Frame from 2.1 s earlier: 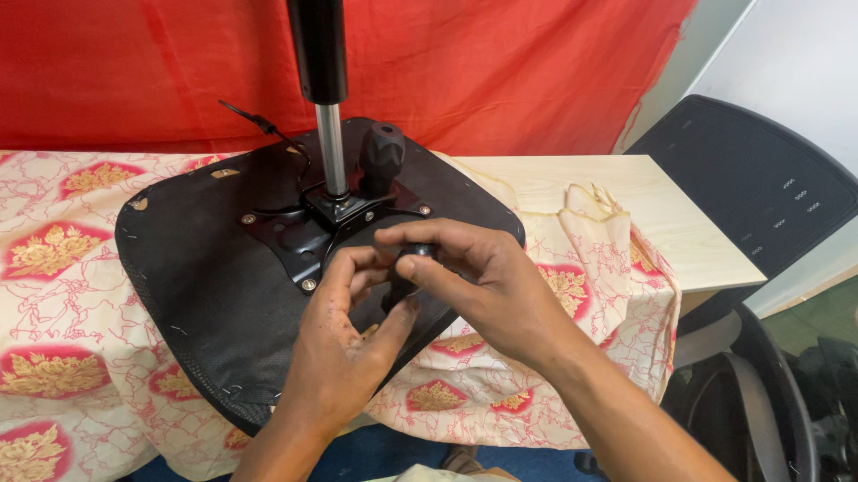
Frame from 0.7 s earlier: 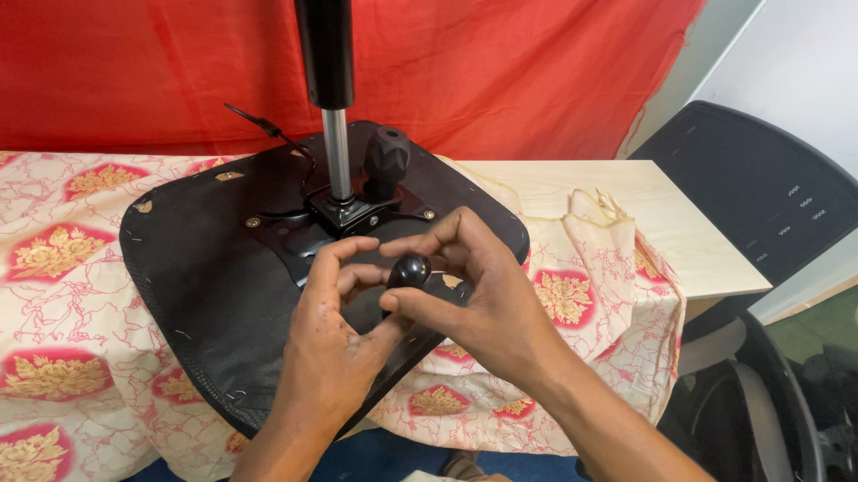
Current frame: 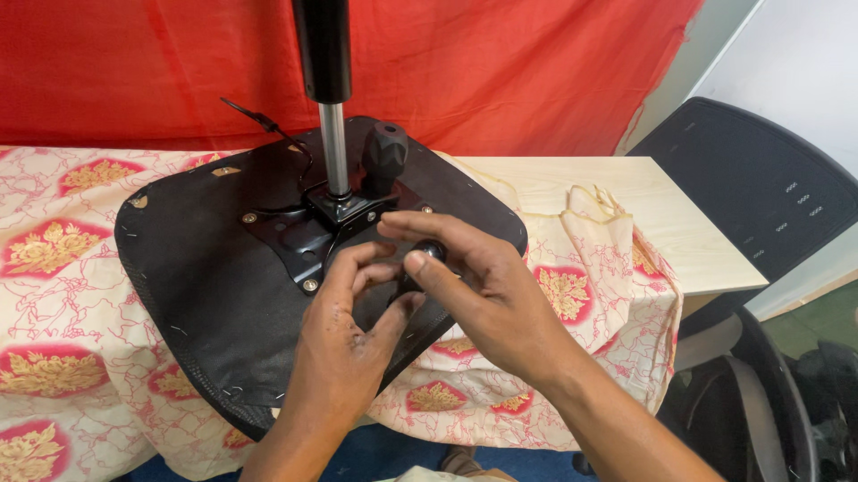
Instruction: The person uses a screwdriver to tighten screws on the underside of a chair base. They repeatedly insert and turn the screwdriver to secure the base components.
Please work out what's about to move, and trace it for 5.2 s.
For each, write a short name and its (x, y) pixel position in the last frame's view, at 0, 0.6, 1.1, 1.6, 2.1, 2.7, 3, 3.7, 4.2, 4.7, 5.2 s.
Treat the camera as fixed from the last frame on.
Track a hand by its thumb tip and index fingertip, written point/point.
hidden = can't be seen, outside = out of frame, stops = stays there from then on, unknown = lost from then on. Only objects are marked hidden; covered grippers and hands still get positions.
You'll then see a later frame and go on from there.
black-handled screwdriver: (414, 274) (417, 272) (405, 283) (408, 281) (413, 274) (410, 271) (407, 279) (401, 279) (396, 278) (418, 271) (415, 282)
left hand: (414, 303)/(393, 255) (421, 310)/(408, 272) (426, 310)/(403, 270) (435, 315)/(407, 264) (432, 315)/(410, 271) (430, 305)/(400, 258) (422, 302)/(400, 263) (421, 309)/(383, 258) (413, 301)/(407, 261) (416, 311)/(393, 275) (427, 319)/(416, 278)
right hand: (413, 265)/(392, 228) (405, 282)/(395, 236) (388, 302)/(412, 264) (393, 290)/(392, 264) (404, 284)/(395, 251) (394, 276)/(391, 249) (412, 269)/(381, 242) (400, 273)/(391, 247) (413, 268)/(383, 240) (396, 287)/(386, 248) (389, 300)/(397, 263)

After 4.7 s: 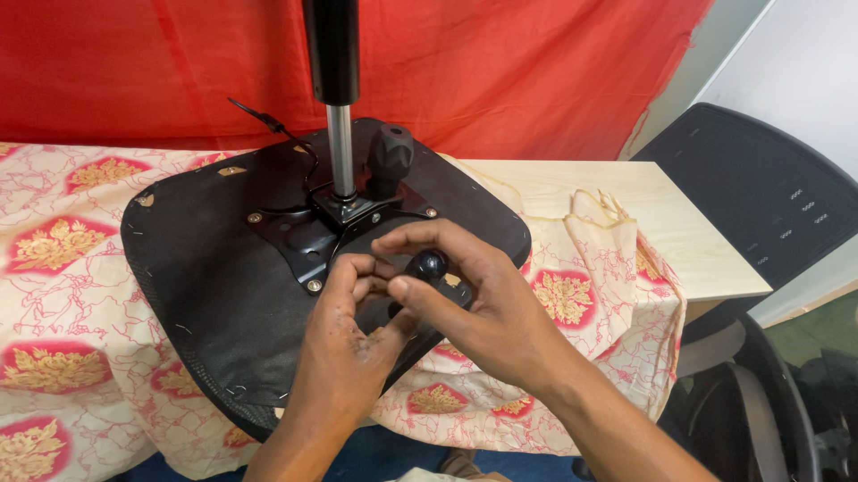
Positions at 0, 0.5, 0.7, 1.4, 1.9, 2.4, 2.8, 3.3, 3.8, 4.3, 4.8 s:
left hand: (418, 312)/(395, 277) (429, 320)/(418, 280) (408, 299)/(395, 256) (415, 298)/(390, 256) (421, 304)/(391, 251) (404, 290)/(406, 261) (420, 300)/(391, 257) (421, 312)/(402, 269) (422, 307)/(405, 271) (420, 296)/(402, 272) (423, 293)/(392, 261)
right hand: (399, 289)/(389, 250) (393, 301)/(400, 264) (429, 263)/(393, 242) (414, 273)/(400, 240) (408, 277)/(401, 244) (413, 272)/(408, 234) (406, 283)/(399, 233) (399, 285)/(393, 255) (410, 279)/(407, 259) (415, 265)/(397, 232) (414, 264)/(396, 234)

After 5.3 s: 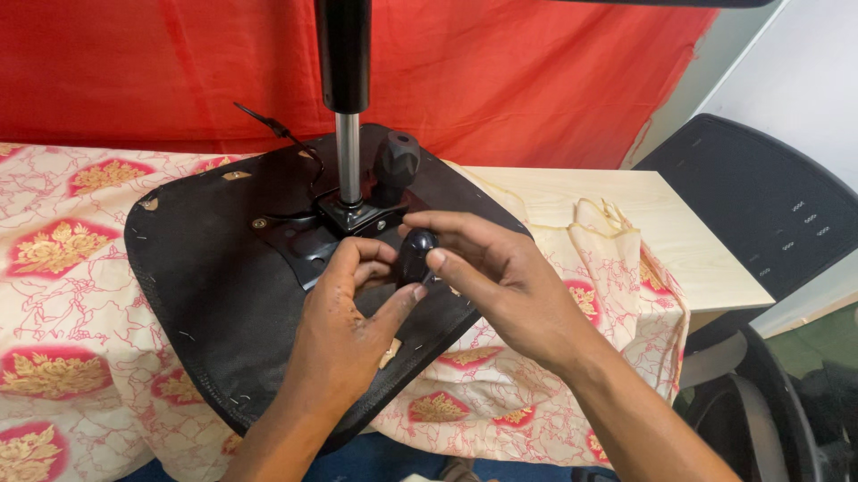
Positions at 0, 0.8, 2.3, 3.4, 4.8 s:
left hand: (423, 293)/(396, 260) (427, 302)/(419, 274) (424, 297)/(417, 270) (429, 299)/(420, 268) (433, 306)/(413, 274)
right hand: (431, 261)/(414, 229) (404, 259)/(403, 246) (417, 259)/(407, 235) (424, 264)/(436, 256) (418, 264)/(431, 248)

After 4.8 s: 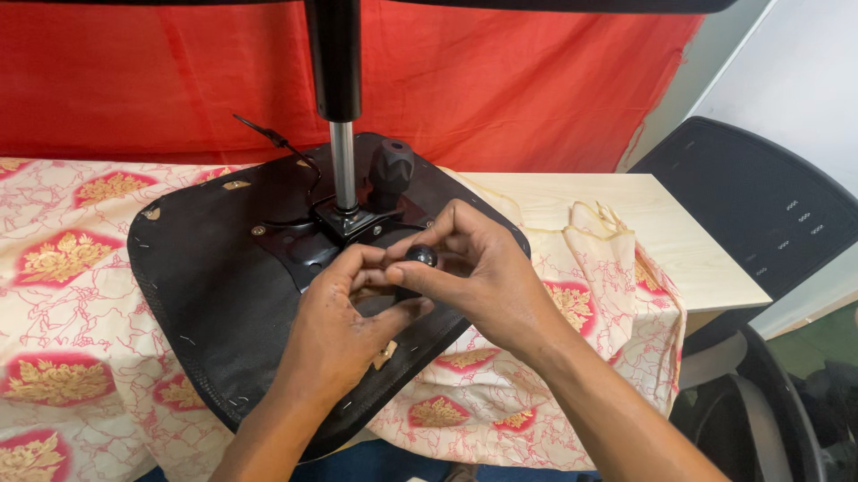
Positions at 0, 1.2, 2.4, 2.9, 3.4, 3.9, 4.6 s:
black-handled screwdriver: (414, 268) (414, 267) (399, 270) (394, 270) (392, 272) (394, 272) (399, 267)
left hand: (422, 308)/(403, 278) (410, 301)/(397, 270) (416, 294)/(403, 262) (415, 285)/(398, 253) (410, 294)/(384, 262) (418, 290)/(390, 240) (420, 290)/(395, 248)
right hand: (403, 266)/(416, 251) (411, 271)/(402, 231) (402, 257)/(383, 235) (394, 249)/(405, 238) (390, 261)/(388, 237) (397, 264)/(394, 244) (394, 255)/(407, 241)

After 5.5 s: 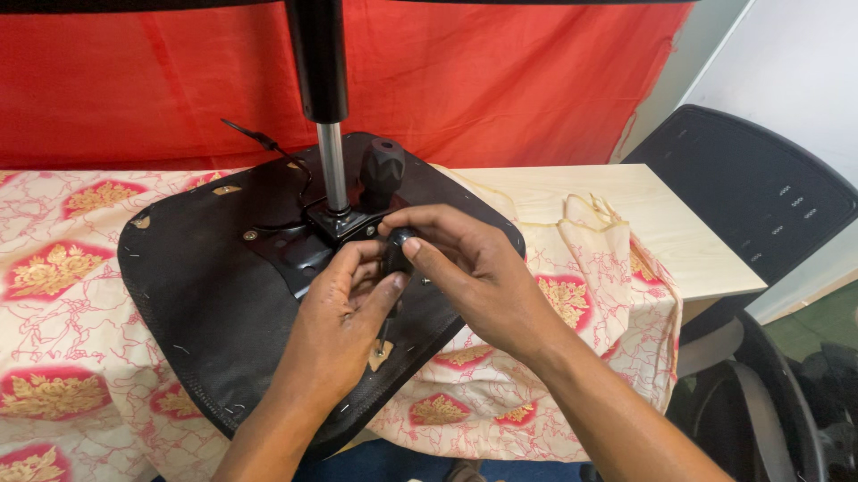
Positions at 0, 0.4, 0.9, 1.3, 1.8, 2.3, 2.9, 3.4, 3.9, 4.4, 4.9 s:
left hand: (401, 278)/(399, 257) (405, 283)/(389, 255) (397, 291)/(389, 251) (424, 299)/(398, 255) (401, 280)/(391, 256) (397, 275)/(384, 242) (400, 283)/(393, 255) (398, 281)/(382, 248) (403, 283)/(381, 254) (411, 294)/(391, 260) (412, 298)/(392, 260)
right hand: (406, 251)/(393, 224) (404, 254)/(401, 227) (396, 258)/(399, 231) (394, 255)/(402, 243) (401, 244)/(375, 222) (400, 238)/(371, 220) (392, 248)/(372, 228) (379, 252)/(375, 229) (390, 251)/(394, 230) (377, 267)/(392, 251) (388, 263)/(393, 246)

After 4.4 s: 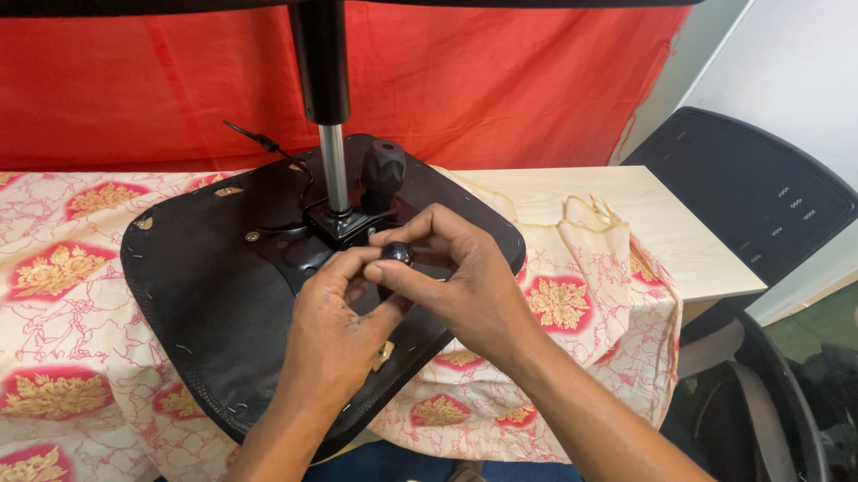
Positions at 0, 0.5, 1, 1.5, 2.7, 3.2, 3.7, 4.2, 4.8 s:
right hand: (380, 267)/(394, 251) (391, 263)/(396, 246) (397, 259)/(391, 239) (402, 252)/(387, 237) (403, 255)/(390, 230) (406, 252)/(395, 232) (405, 251)/(377, 236) (411, 250)/(387, 229) (403, 253)/(382, 225)

